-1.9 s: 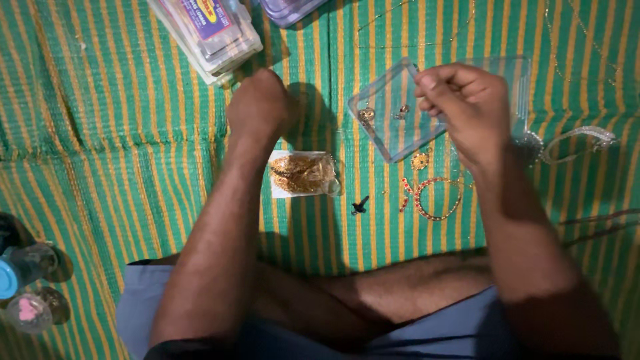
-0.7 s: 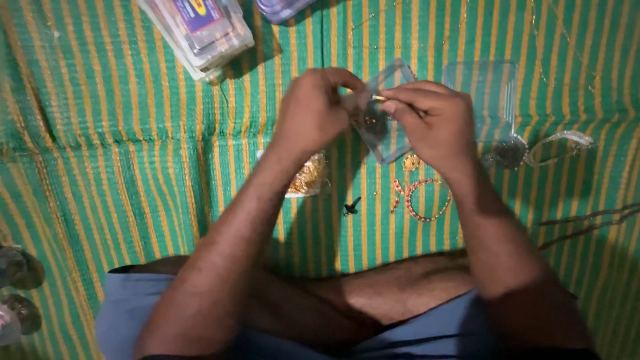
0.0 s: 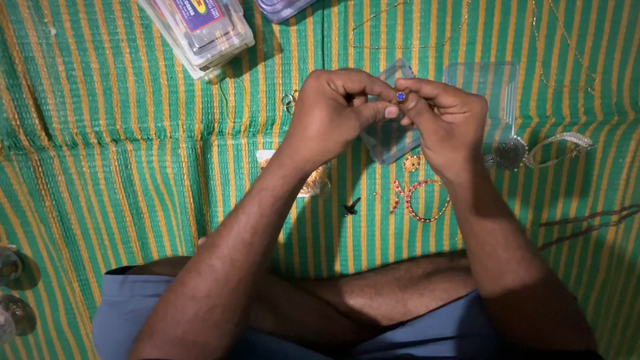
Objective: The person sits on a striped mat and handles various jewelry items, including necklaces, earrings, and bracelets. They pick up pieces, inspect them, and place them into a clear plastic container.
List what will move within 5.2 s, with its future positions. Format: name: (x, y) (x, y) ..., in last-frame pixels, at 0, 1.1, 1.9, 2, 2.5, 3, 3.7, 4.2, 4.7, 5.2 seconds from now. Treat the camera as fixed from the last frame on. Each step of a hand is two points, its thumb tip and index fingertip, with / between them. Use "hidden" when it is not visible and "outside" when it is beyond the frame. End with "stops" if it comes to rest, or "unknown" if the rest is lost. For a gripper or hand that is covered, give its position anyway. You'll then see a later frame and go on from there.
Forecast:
gold ring with blue stone: (401, 97) (404, 97) (421, 105) (428, 122) (427, 126) (419, 122) (344, 75) (321, 82) (299, 89) (277, 96)
left hand: (394, 110)/(395, 100) (406, 113)/(405, 82) (409, 125)/(411, 111) (411, 138)/(411, 131) (355, 78)/(374, 86) (377, 106)/(400, 101) (336, 65)/(335, 63) (278, 90)/(264, 81) (302, 94)/(298, 80) (333, 113)/(331, 110)
right hand: (406, 97)/(402, 81) (413, 99)/(415, 95) (382, 190)/(465, 135) (368, 206)/(429, 155) (311, 186)/(318, 105) (308, 198)/(309, 110) (395, 192)/(417, 63) (534, 100)/(517, 17) (443, 71)/(445, 51) (419, 92)/(405, 88)

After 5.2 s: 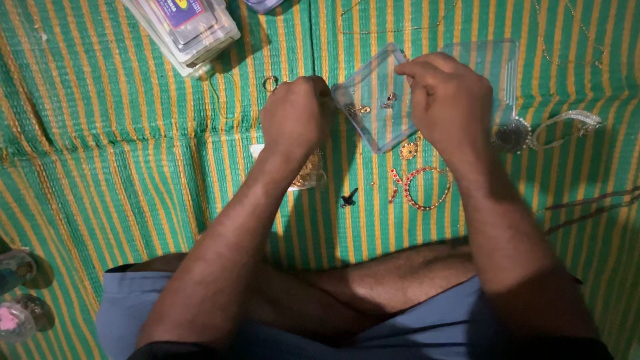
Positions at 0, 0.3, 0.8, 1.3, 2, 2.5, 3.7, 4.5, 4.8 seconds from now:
small red stone earring: (391, 98) (391, 98) (394, 90) (397, 82) (394, 89) (395, 93) (390, 95) (388, 165) (387, 185)
left hand: (330, 99)/(327, 97) (333, 101)/(327, 96) (332, 101)/(331, 96) (390, 102)/(393, 92) (385, 91)/(393, 93) (386, 94)/(390, 94) (381, 94)/(384, 97) (359, 80)/(360, 88) (358, 79)/(355, 87)
right hand: (416, 72)/(401, 68) (401, 92)/(393, 79) (399, 100)/(396, 93) (399, 87)/(405, 53) (398, 89)/(423, 37) (391, 95)/(397, 79) (393, 97)/(395, 81) (394, 177)/(385, 181) (403, 163)/(396, 158)

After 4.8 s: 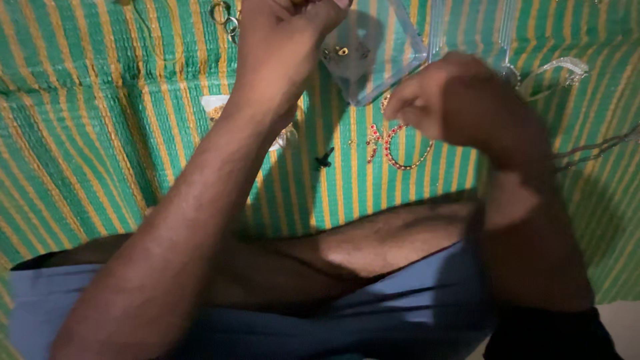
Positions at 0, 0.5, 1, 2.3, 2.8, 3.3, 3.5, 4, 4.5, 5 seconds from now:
small round stud earring: (363, 52) (363, 52) (363, 52) (390, 23) (376, 96) (371, 127) stops
ornate gold earring: (343, 51) (343, 51) (343, 51) (343, 51) (343, 51) (343, 51) (343, 51) (346, 44) (372, 20) (374, 21)
left hand: outside/(338, 12) outside/(328, 11) outside (381, 25)/(387, 23) (335, 6)/outside outside outside outside (365, 40)/(364, 18) (368, 36)/(371, 21)
right hand: (393, 114)/(386, 109) (410, 16)/(407, 8) (381, 44)/(376, 27) (406, 18)/(402, 10) (391, 90)/(384, 86) (380, 119)/(377, 117) (390, 61)/(387, 55) (356, 52)/(354, 42) (385, 22)/(376, 17) (388, 23)/(379, 25)

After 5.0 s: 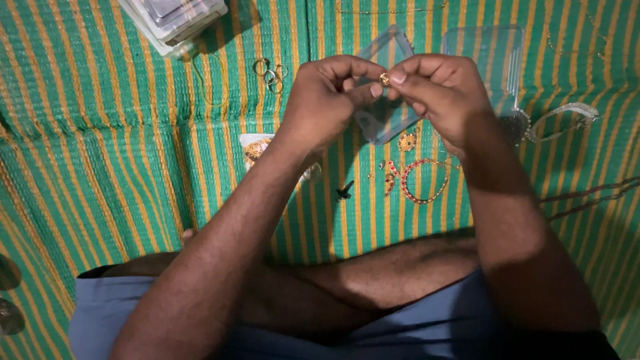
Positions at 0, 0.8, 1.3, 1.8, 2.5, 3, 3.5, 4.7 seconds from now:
ornate gold earring: (385, 79) (387, 88) (402, 83) (378, 117) hidden hidden (378, 115) (378, 115)
small silver stone earring: (350, 98) (350, 98) (350, 98) (350, 98) (350, 98) (360, 95) (375, 71) (394, 72)
larger gold coin charm: hidden hidden hidden (272, 61) (283, 68) (286, 67) (304, 71) hidden
smaller gold coin charm: hidden hidden hidden (286, 49) (296, 61) (299, 62) hidden hidden
left hand: (380, 89)/(382, 77) (379, 80)/(383, 78) (310, 32)/(316, 29) (228, 8)/(268, 12) (242, 11)/(288, 19) (246, 9)/(293, 19) (308, 26)/(323, 31) (358, 48)/(369, 43)
right hand: (396, 79)/(389, 80) (396, 88)/(390, 87) (409, 89)/(406, 87) (381, 106)/(383, 100) (378, 97)/(360, 95) (368, 99)/(363, 86) (385, 77)/(377, 67) (404, 66)/(392, 74)

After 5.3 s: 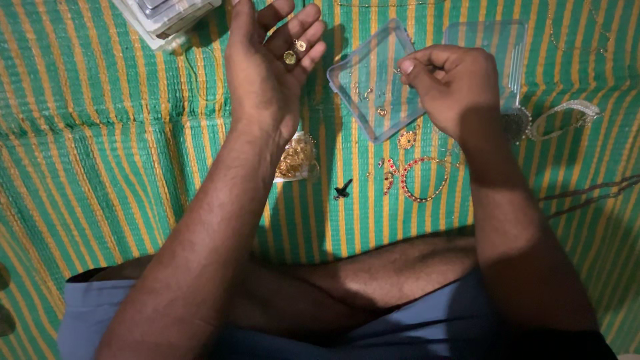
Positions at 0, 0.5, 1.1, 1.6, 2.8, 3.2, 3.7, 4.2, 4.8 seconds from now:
small silver stone earring: (398, 70) (371, 71) stops
larger gold coin charm: (289, 57) (292, 56) (295, 59) (298, 59) (299, 57) (301, 61) (314, 66) (328, 74) (356, 78)
smaller gold coin charm: (301, 45) (303, 45) (309, 51) (315, 51) (311, 51) (313, 54) (327, 55) (343, 67) (361, 76)
left hand: (233, 1)/(285, 3) (234, 0)/(291, 2) (252, 14)/(292, 18) (258, 16)/(299, 22) (271, 16)/(305, 22) (261, 12)/(310, 15) (258, 5)/(322, 12) (294, 7)/(344, 27) (342, 31)/(371, 16)
right hand: (407, 63)/(405, 60) (407, 63)/(402, 54) (372, 96)/(373, 92) (376, 91)/(377, 88) (396, 162)/(398, 158) (378, 176)/(381, 173) (380, 166)/(384, 163) (440, 83)/(439, 78) (434, 94)/(432, 92)

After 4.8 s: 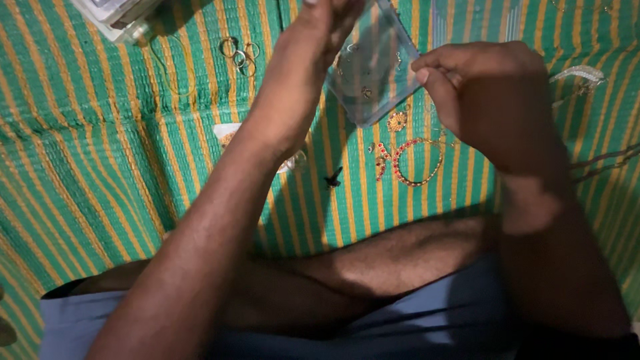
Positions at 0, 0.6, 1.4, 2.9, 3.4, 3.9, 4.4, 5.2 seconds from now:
larger gold coin charm: (333, 56) (364, 56) stops
smaller gold coin charm: (337, 55) (358, 65) (358, 65) (358, 65) (358, 65) (358, 65) hidden hidden
red and gold drop earring: (384, 150) (384, 150) hidden (336, 56) (330, 55) stops
red and gold drop earring: (381, 172) (381, 172) hidden (385, 86) (353, 63) stops
round gold flower pendant: (398, 121) (398, 121) (398, 121) (398, 121) (398, 121) (392, 126) (388, 129) (387, 137)
left hand: (309, 5)/outside (351, 74)/(345, 81) (371, 172)/(375, 160) (325, 96)/(327, 95) (370, 161)/(364, 153) (380, 159)/(373, 151) (343, 102)/(346, 91) (275, 65)/(266, 44)
right hand: (421, 69)/(420, 68) (393, 142)/(396, 138) (398, 91)/(404, 90) (392, 87)/(394, 85) (409, 120)/(428, 110) (393, 138)/(412, 120) (387, 140)/(397, 121) (388, 153)/(387, 129)

